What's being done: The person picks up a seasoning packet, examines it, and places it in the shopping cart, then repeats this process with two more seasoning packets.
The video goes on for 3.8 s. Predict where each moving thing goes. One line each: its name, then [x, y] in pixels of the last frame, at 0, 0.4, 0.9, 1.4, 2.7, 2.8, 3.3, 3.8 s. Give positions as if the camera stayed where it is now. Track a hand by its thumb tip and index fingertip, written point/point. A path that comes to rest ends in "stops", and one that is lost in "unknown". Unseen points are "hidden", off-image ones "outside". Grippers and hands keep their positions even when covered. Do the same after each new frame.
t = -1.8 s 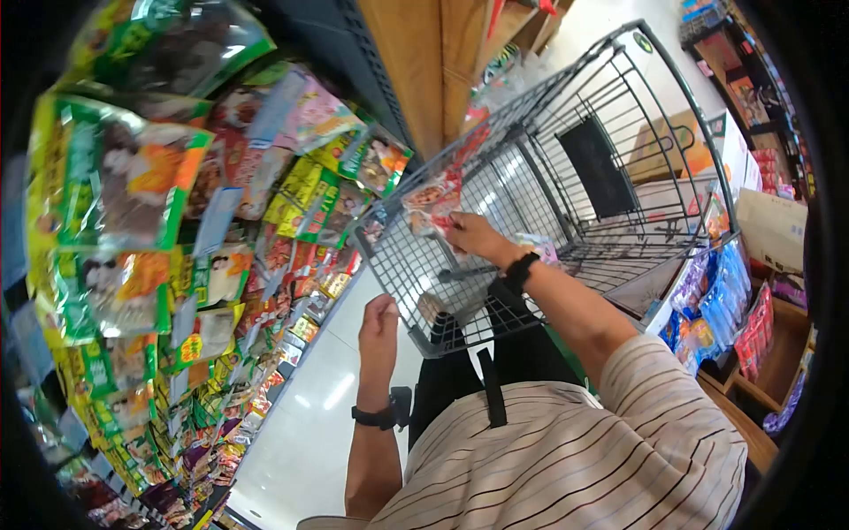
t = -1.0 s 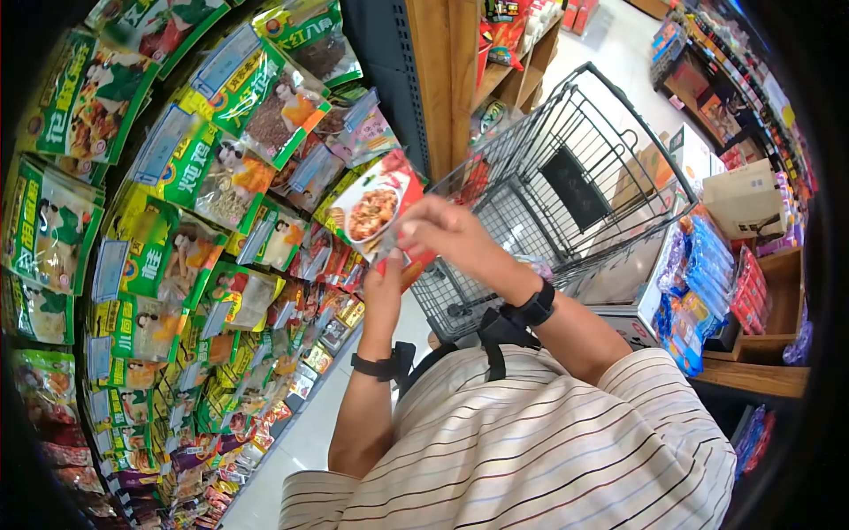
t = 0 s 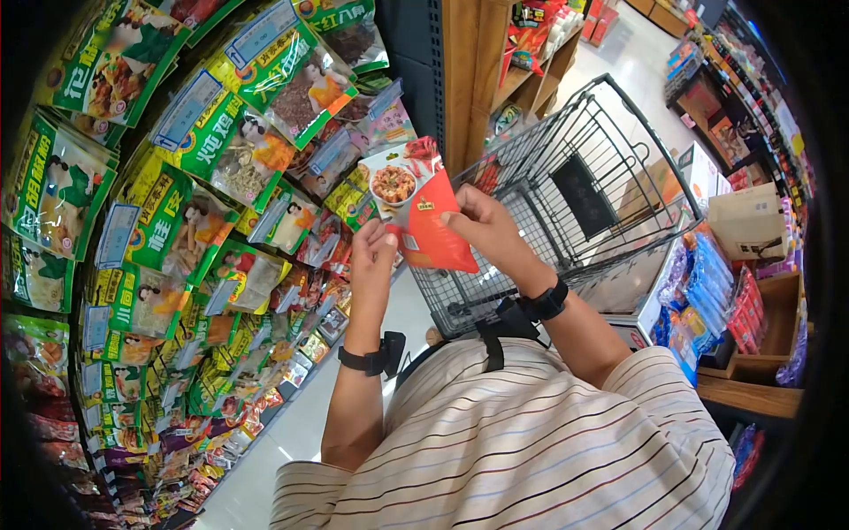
red seasoning packet: [418, 205] [390, 202] [394, 222] [392, 224] [343, 181] [339, 178] [335, 154] [331, 157]
left hand: [393, 236]/[380, 221] [414, 233]/[423, 219] [378, 229]/[391, 218] [378, 233]/[383, 222] [323, 179]/[324, 178] [316, 172]/[317, 173] [329, 180]/[325, 186] [394, 241]/[395, 245]
right hand: [444, 217]/[446, 216] [420, 249]/[422, 237] [455, 203]/[450, 196] [429, 217]/[425, 216] [461, 219]/[456, 222] [464, 219]/[457, 221] [488, 224]/[485, 228] [524, 211]/[524, 215]

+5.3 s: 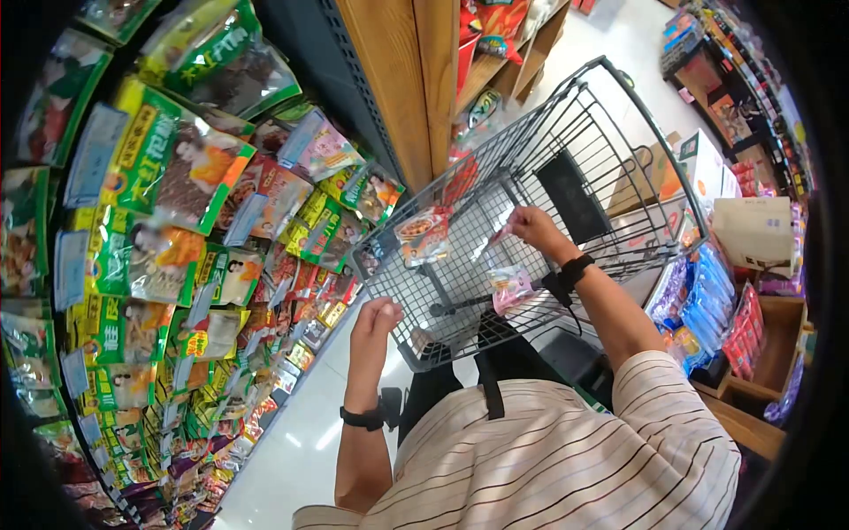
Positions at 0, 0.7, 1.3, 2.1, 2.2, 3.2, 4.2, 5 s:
pink seasoning packet: [499, 237] [393, 271] [356, 282] [352, 249] [351, 248] [358, 243] [316, 174] [323, 151]
left hand: [387, 309]/[391, 303] [357, 297]/[341, 261] [315, 295]/[327, 292] [377, 294]/[376, 261] [357, 282]/[367, 260] [370, 273]/[369, 238] [288, 169]/[304, 170] [296, 164]/[304, 177]
right hand: [511, 231]/[513, 227] [450, 266]/[451, 264] [415, 267]/[403, 257] [389, 298]/[376, 271] [386, 308]/[370, 281] [385, 293]/[382, 280] [442, 278]/[434, 271] [472, 254]/[468, 255]

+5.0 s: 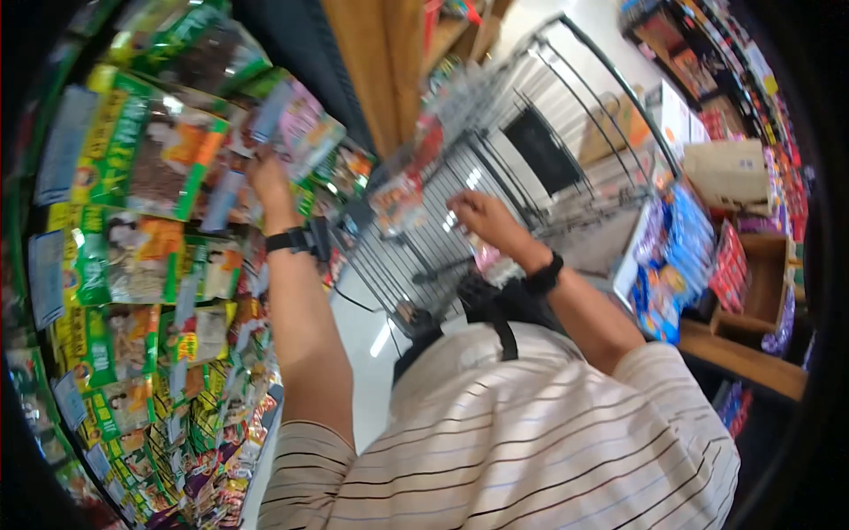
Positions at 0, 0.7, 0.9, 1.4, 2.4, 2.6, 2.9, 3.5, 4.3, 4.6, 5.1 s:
red seasoning packet: [398, 203] [398, 203] [398, 203] [398, 201] [356, 244] [341, 254] [325, 263] [348, 235] [311, 267] [286, 253] [253, 220]
left hand: [266, 141]/[274, 155] [359, 259]/[357, 257] [379, 265]/[377, 262] [386, 279]/[385, 276] [390, 273]/[346, 238] [326, 277]/[325, 251] [284, 284]/[296, 255] [336, 292]/[326, 250] [288, 277]/[303, 256] [260, 260]/[268, 245] [225, 231]/[236, 220]
right hand: [455, 207]/[450, 209] [454, 194]/[452, 193] [433, 192]/[432, 180] [416, 189]/[417, 186] [372, 271]/[372, 273] [357, 279]/[352, 267] [384, 248]/[380, 229] [384, 262]/[386, 252] [370, 262]/[358, 243] [371, 261]/[358, 246] [373, 263]/[363, 250]

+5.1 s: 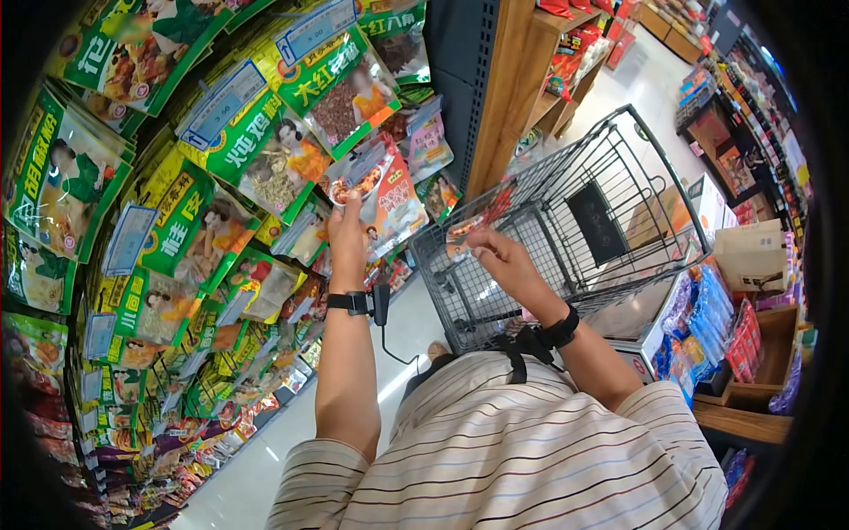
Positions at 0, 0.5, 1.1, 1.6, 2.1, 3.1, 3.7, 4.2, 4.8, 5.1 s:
red seasoning packet: [377, 195] [374, 197] [375, 196] [371, 195] [358, 177] stops
left hand: [352, 192]/[360, 190] [346, 187]/[355, 194] [345, 186]/[353, 195] [341, 190]/[341, 189] [348, 196]/[347, 199] [465, 278]/[461, 283] [467, 282]/[464, 287] [464, 290]/[463, 293] stops
right hand: [478, 252]/[470, 241] [475, 252]/[468, 244] [485, 253]/[478, 248] [490, 254]/[481, 249] [538, 220]/[530, 218] [550, 311]/[552, 306] [555, 311]/[556, 305] [547, 318]/[549, 311] [547, 320]/[551, 313] [542, 298]/[548, 297]

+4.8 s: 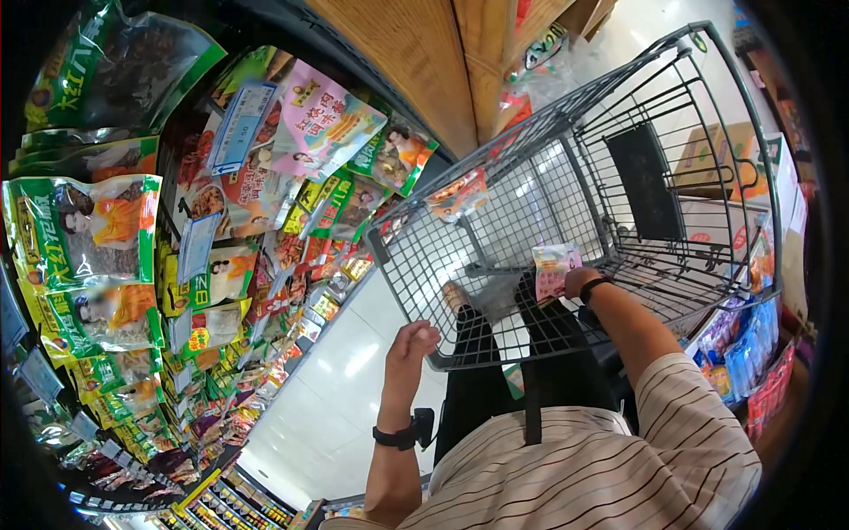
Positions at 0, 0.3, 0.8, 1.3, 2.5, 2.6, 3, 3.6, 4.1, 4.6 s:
pink seasoning packet: [312, 122] [312, 122] [312, 122] [312, 122] [312, 122] [312, 122] [292, 120] [288, 84] [275, 83] [280, 90]
pink seasoning packet: [556, 269] [549, 256] [551, 265] [377, 487] [290, 434] [292, 408] [304, 372] [308, 351] [319, 352] [311, 356]
left hand: [424, 331]/[429, 324] [421, 337]/[428, 329] [426, 364]/[418, 329] [392, 457]/[350, 412] [280, 430]/[297, 403] [276, 426]/[291, 400] [285, 408]/[298, 393] [293, 395]/[303, 387] [298, 392]/[308, 392] [290, 391]/[306, 376]
right hand: [564, 300]/[573, 286] [560, 276]/[569, 271] [558, 286]/[549, 288] outside/[365, 503] [353, 459]/[349, 427] [348, 428]/[337, 390] [286, 178]/[274, 166] [246, 99]/[244, 96] [253, 93]/[243, 92] [316, 337]/[316, 317]

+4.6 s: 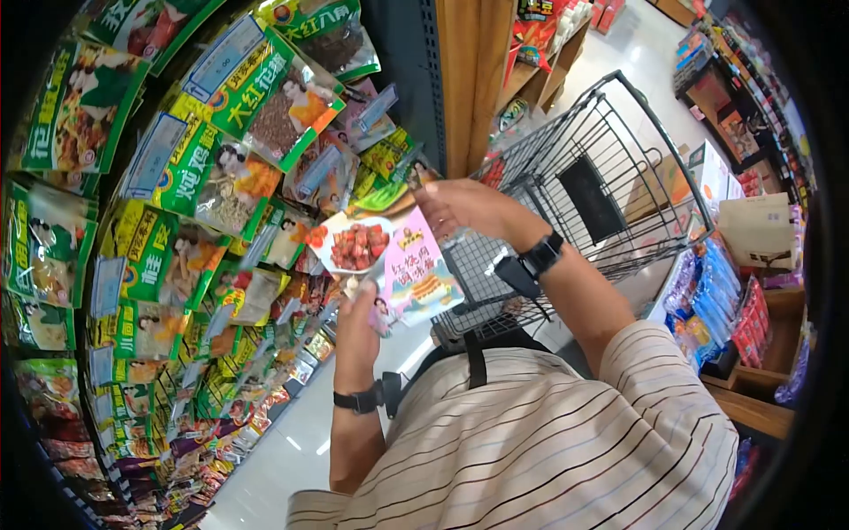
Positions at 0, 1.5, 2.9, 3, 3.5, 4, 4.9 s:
pink seasoning packet: [386, 258] [419, 238] [417, 219] [424, 220] [421, 184] [396, 172] [378, 137]
left hand: [367, 283]/[378, 277] [370, 277]/[379, 270] [390, 233]/[408, 223] [391, 231]/[408, 221] [430, 212]/[433, 197] [370, 166]/[384, 170] [342, 128]/[345, 132]
right hand: [429, 188]/[411, 204] [462, 231]/[442, 233] [480, 209]/[473, 210] [477, 211]/[473, 215] [436, 233]/[435, 223] [447, 218]/[441, 215] [497, 227]/[488, 224]

